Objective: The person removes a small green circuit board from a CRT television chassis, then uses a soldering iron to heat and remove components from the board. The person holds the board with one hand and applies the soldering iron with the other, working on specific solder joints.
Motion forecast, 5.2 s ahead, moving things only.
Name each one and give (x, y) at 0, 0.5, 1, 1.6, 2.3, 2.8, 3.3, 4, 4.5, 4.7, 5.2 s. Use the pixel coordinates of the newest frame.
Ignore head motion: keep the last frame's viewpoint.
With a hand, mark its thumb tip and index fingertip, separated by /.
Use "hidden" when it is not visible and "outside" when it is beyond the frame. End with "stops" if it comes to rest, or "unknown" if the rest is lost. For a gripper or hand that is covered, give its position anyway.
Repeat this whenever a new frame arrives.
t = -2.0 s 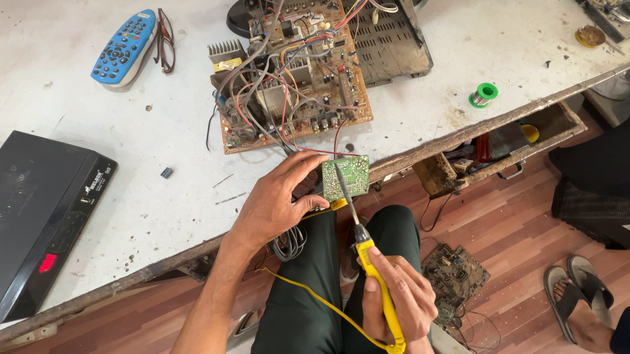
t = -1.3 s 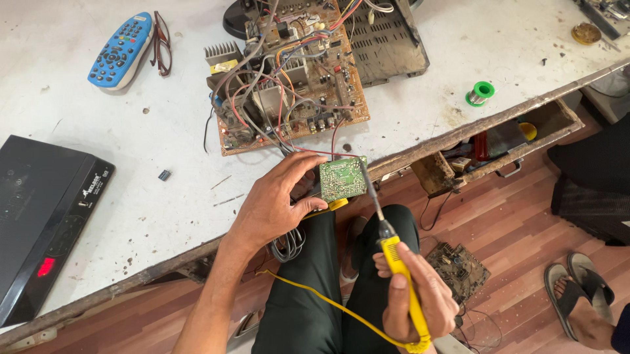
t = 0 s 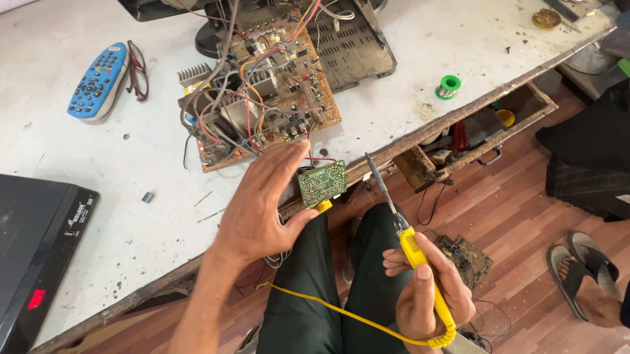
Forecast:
yellow soldering iron: (411, 245) (412, 245) (410, 248) (411, 249) (400, 233) (405, 228) (419, 219) (429, 221) (430, 226) (433, 224) (436, 227)
small green circuit board: (323, 183) (314, 187) (321, 161) (328, 170) (337, 174) (339, 175) (336, 178) (338, 178) stops
left hand: (313, 215)/(305, 144) (300, 199)/(318, 159) (306, 172)/(316, 151) (307, 186)/(319, 175) (321, 155)/(329, 148) (325, 154)/(336, 145) (324, 158)/(330, 149) (324, 167)/(336, 154) (326, 167)/(340, 156) (327, 165)/(340, 156) (336, 166)/(338, 158)
right hand: (426, 260)/(423, 235) (429, 262)/(426, 235) (427, 264)/(428, 241) (431, 267)/(430, 241) (423, 247)/(408, 223) (432, 240)/(410, 218) (449, 225)/(421, 208) (457, 223)/(434, 207) (447, 225)/(434, 209) (450, 222)/(437, 207) (459, 223)/(439, 211)

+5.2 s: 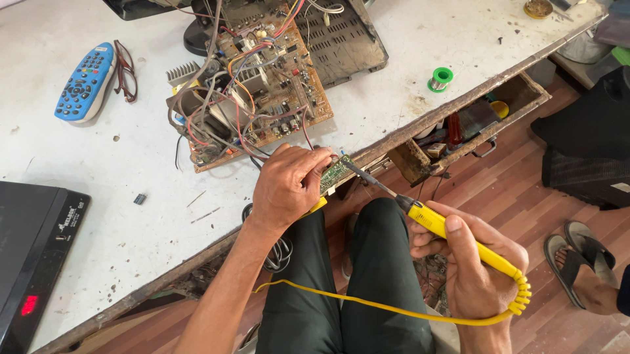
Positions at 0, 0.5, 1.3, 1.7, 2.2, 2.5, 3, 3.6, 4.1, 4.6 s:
yellow soldering iron: (430, 220) (424, 221) (414, 223) (403, 225) (409, 220) (411, 221) (411, 221) (407, 222) (410, 221) (411, 216)
left hand: (327, 161)/(329, 152) (324, 162)/(325, 156) (324, 154)/(322, 148) (324, 154)/(321, 147) (324, 148)/(322, 147) (323, 146)/(318, 145) (326, 146)/(321, 141) (327, 153)/(321, 149) (328, 157)/(324, 152) (327, 158)/(321, 153)
right hand: (454, 215)/(433, 203) (449, 219)/(430, 206) (439, 222)/(419, 208) (421, 232)/(413, 214) (437, 222)/(416, 209) (437, 224)/(417, 209) (436, 224)/(418, 207) (426, 224)/(416, 208) (430, 222)/(417, 208) (431, 214)/(414, 202)

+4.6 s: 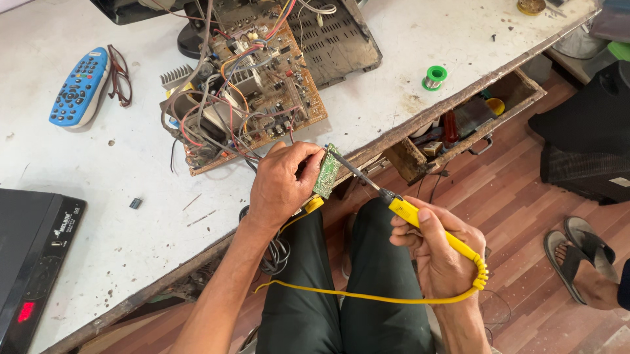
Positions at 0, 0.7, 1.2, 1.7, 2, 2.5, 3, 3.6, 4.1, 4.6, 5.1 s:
yellow soldering iron: (406, 211) (393, 219) (398, 219) (405, 220) (411, 220) (428, 216) (441, 211) (457, 212) (457, 203) (482, 189) (455, 195)
small green circuit board: (327, 171) (334, 174) (316, 167) (316, 167) (326, 172) (332, 182) (342, 163) (341, 196) (136, 151) (376, 116) (385, 151)
left hand: (322, 156)/(317, 151) (320, 152)/(313, 149) (293, 146)/(299, 135) (281, 178)/(273, 157) (312, 198)/(307, 171) (306, 192)/(309, 183) (332, 195)/(334, 133) (338, 216)/(329, 162) (152, 230)/(181, 138) (357, 163)/(372, 94) (387, 170)/(383, 130)
right hand: (425, 210)/(409, 198) (405, 222)/(400, 204) (411, 223)/(407, 205) (420, 228)/(418, 209) (428, 227)/(426, 209) (444, 224)/(441, 205) (458, 218)/(456, 199) (475, 216)/(471, 198) (475, 207)/(470, 192) (499, 192)/(495, 179) (474, 194)/(472, 182)

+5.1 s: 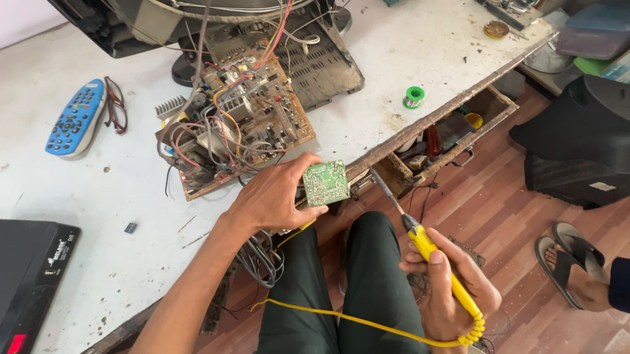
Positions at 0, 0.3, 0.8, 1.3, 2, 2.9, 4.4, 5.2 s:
yellow soldering iron: (422, 241) (427, 234) (425, 229) (419, 223) (408, 223) (410, 225) (401, 224) (402, 228)
small green circuit board: (326, 183) (339, 167) (340, 168) (339, 165) (334, 164) (337, 161) (342, 172) (348, 177)
left hand: (331, 208)/(324, 155) (340, 195)/(330, 148) (341, 194)/(329, 151) (339, 193)/(325, 148) (334, 193)/(320, 148) (337, 189)/(325, 146) (342, 196)/(328, 160) (349, 200)/(335, 166)
right hand: (448, 241)/(444, 222) (446, 241)/(440, 223) (454, 231)/(429, 220) (446, 228)/(422, 218) (430, 226)/(412, 226) (434, 229)/(412, 227) (426, 229)/(405, 220) (422, 232)/(409, 229)

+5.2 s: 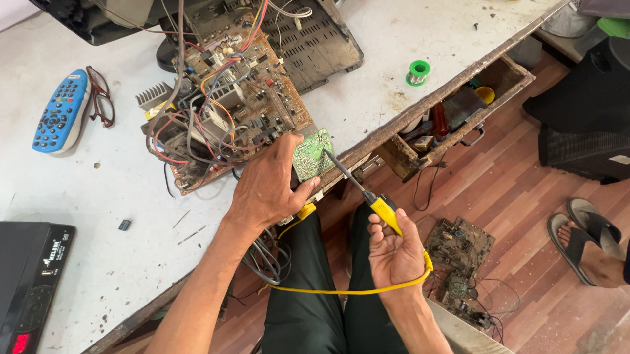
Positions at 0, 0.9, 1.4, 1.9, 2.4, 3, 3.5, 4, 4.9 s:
yellow soldering iron: (381, 209) (397, 214) (416, 218) (415, 220) (413, 225) (416, 227) (419, 231) (419, 232) (424, 236)
small green circuit board: (312, 154) (320, 152) (337, 167) (345, 177) (360, 186) (367, 191) (374, 195) (375, 195) (379, 192)
left hand: (316, 181)/(297, 142) (320, 171)/(310, 140) (340, 185)/(328, 152) (347, 196)/(335, 163) (362, 203)/(352, 174) (369, 207)/(360, 179) (375, 211)/(366, 184) (377, 211)/(368, 185) (378, 203)/(377, 184)
right hand: (403, 213)/(389, 210) (423, 220)/(401, 211) (438, 225)/(420, 217) (435, 226)/(419, 216) (429, 229)/(419, 218) (430, 231)/(421, 221) (432, 236)/(425, 225) (431, 237)/(425, 226) (433, 242)/(431, 231)

